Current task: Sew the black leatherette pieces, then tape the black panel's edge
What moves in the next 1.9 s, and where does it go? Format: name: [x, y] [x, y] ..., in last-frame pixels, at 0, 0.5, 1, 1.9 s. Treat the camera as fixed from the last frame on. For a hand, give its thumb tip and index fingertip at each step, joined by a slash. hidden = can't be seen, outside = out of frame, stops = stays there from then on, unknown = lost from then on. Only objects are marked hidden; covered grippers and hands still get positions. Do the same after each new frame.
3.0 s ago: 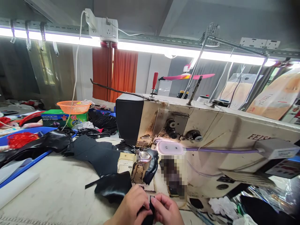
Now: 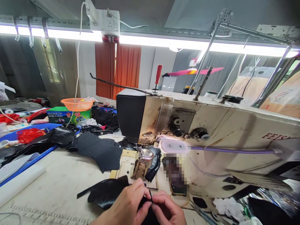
left hand: [144, 199]/[149, 201] [142, 203]/[149, 201] [142, 202]/[151, 203] [135, 185]/[139, 179]

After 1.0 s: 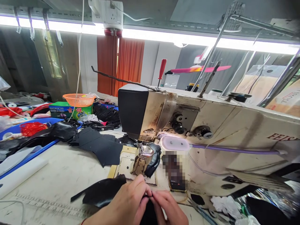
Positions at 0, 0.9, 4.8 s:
black leatherette piece: [117, 194] [121, 187] [131, 165]
left hand: [141, 197]/[151, 198] [135, 181]/[139, 175] unknown
right hand: [154, 198]/[151, 192] [145, 182]/[144, 189] [151, 158]/[145, 152]

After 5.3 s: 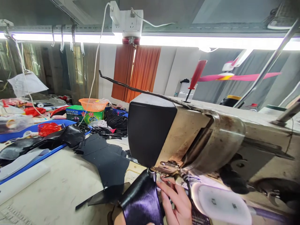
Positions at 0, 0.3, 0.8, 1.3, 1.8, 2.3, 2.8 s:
black leatherette piece: [140, 200] [140, 199] [141, 193] [141, 186] [142, 184] [142, 182] [142, 177]

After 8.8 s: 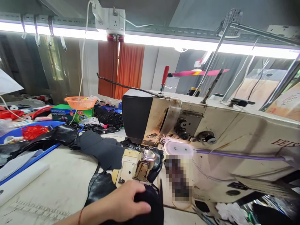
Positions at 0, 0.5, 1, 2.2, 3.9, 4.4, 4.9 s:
black leatherette piece: [149, 205] [133, 173] [137, 169] [133, 170] [138, 168] [139, 165] [138, 163]
left hand: [147, 209]/[147, 207] [140, 164]/[139, 158] [144, 159]/[145, 155] [142, 160]/[145, 149] unknown

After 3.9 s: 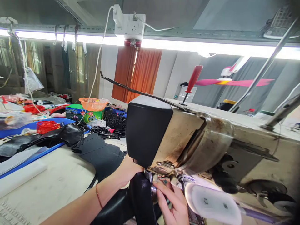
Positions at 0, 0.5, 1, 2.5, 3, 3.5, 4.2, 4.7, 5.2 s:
black leatherette piece: [140, 197] [141, 192] [139, 190] outside outside outside outside outside outside
right hand: [159, 192]/[154, 183] [159, 190]/[153, 182] [159, 191]/[154, 182] [151, 204]/[147, 199] [151, 204]/[147, 200] [150, 202]/[147, 194] [155, 199]/[144, 193] [152, 198]/[144, 199] [153, 198]/[148, 200]

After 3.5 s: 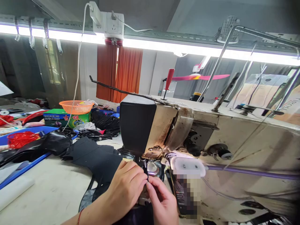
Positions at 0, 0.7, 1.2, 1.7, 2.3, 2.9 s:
black leatherette piece: [141, 211] [140, 214] [142, 215] [144, 213] [140, 201] [143, 187]
left hand: [145, 176]/[147, 180] [142, 173]/[141, 178] [141, 175]/[139, 184] [141, 178]/[144, 177] [142, 177]/[146, 180] [144, 181]/[145, 184]
right hand: [147, 183]/[144, 178] [151, 179]/[142, 176] [148, 179]/[142, 181] [149, 178]/[145, 181] [149, 183]/[144, 181] [154, 176]/[150, 170]

